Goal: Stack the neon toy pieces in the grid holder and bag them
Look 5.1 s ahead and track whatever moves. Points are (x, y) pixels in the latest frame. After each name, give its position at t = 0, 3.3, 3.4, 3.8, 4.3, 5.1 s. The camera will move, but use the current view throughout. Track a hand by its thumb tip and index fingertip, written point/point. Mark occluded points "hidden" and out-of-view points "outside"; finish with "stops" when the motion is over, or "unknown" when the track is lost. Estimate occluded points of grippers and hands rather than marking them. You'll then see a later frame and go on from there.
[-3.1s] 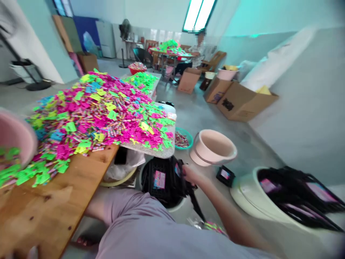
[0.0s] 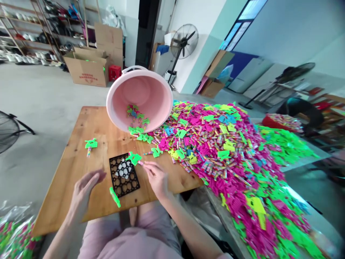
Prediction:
pink toy gun: hidden hidden hidden hidden (168, 163) (170, 172)
right hand: (146, 167)/(141, 166) (126, 139)/(128, 131) (126, 144)/(127, 136) (165, 157)/(164, 154) (164, 165)/(167, 158) (144, 170)/(141, 169)

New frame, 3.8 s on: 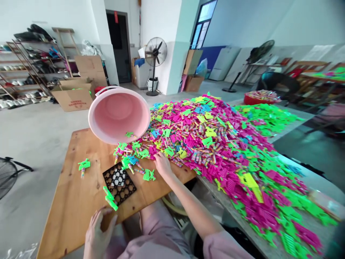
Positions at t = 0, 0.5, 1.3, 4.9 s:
pink toy gun: hidden (157, 166) (146, 171) (108, 194)
left hand: (113, 217)/(109, 213) (92, 193)/(89, 191) (112, 180)/(111, 182) (95, 198)/(89, 185)
right hand: (155, 161)/(154, 158) (156, 168)/(157, 161) (126, 176)/(125, 176) (84, 174)/(87, 171)

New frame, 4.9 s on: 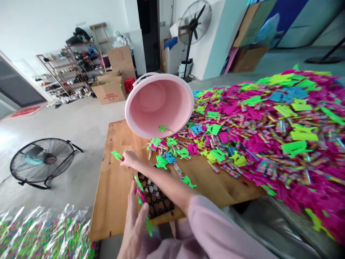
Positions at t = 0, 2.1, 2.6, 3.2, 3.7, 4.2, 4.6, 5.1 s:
green toy gun: (116, 155) (145, 178) stops
blue toy gun: (170, 158) (142, 161) (141, 165) (135, 163) stops
pink toy gun: hidden hidden hidden hidden hidden (161, 199) (153, 211) (153, 211)
green toy gun: (188, 181) (188, 181) (188, 181) (188, 181) (188, 181) (188, 181) (174, 181) (159, 180)
left hand: (134, 200)/(126, 182) (146, 184)/(138, 166) unknown
right hand: (120, 168)/(123, 165) (140, 171)/(141, 169) (141, 173)/(140, 170) (163, 149)/(162, 144) (169, 160)/(168, 158) (157, 207)/(156, 202) (170, 190)/(163, 187) (156, 189)/(157, 184)

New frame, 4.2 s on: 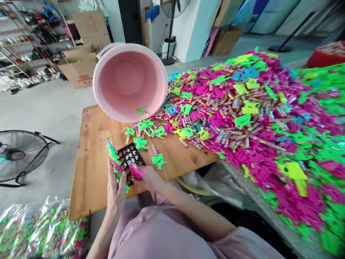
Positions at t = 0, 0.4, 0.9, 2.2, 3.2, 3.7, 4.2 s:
pink toy gun: (136, 171) (129, 182) stops
green toy gun: (158, 161) (147, 159) (133, 156) (126, 166) hidden hidden hidden
green toy gun: hidden hidden hidden (128, 149) (117, 158) hidden hidden
pink toy gun: hidden hidden hidden hidden hidden (134, 147) (122, 156)
right hand: (133, 179)/(133, 175) (145, 164)/(139, 162) (132, 165)/(134, 161) (125, 159)/(126, 151) (138, 132)/(139, 129) (130, 156)/(133, 152) (124, 158)/(122, 157)

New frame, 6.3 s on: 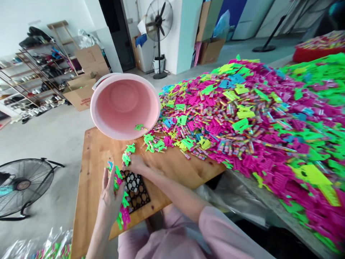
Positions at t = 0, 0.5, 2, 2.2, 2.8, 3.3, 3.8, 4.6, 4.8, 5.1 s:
green toy gun: hidden (159, 149) (159, 149) (154, 150) (127, 204) stops
green toy gun: hidden (149, 165) (149, 165) (149, 165) (149, 165) (149, 165) (138, 181) (127, 191) stops
green toy gun: hidden hidden (135, 156) (135, 156) (135, 156) (135, 156) (135, 156) (134, 156) (139, 158) (143, 164)
left hand: (123, 181)/(115, 166) (122, 181)/(114, 166) (122, 177)/(114, 162) (122, 177)/(115, 162) (124, 176)/(115, 161) stops

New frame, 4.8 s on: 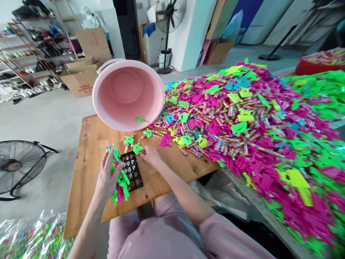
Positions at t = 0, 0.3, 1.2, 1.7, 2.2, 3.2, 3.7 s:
green toy gun: (137, 149) (141, 155) (139, 154) (139, 154) (138, 155) (136, 157) (128, 155)
green toy gun: (140, 119) (140, 119) (140, 119) (141, 118) (140, 146) hidden hidden
left hand: (122, 162)/(113, 150) (121, 162)/(113, 150) (120, 163)/(113, 149) (119, 162)/(113, 149) (120, 162)/(114, 149) (115, 168)/(112, 155) unknown
right hand: (142, 154)/(142, 154) (140, 162)/(142, 159) (153, 146)/(152, 138) (146, 127)/(143, 125) (135, 153)/(135, 152) (134, 164)/(135, 157) (130, 152)/(135, 143)

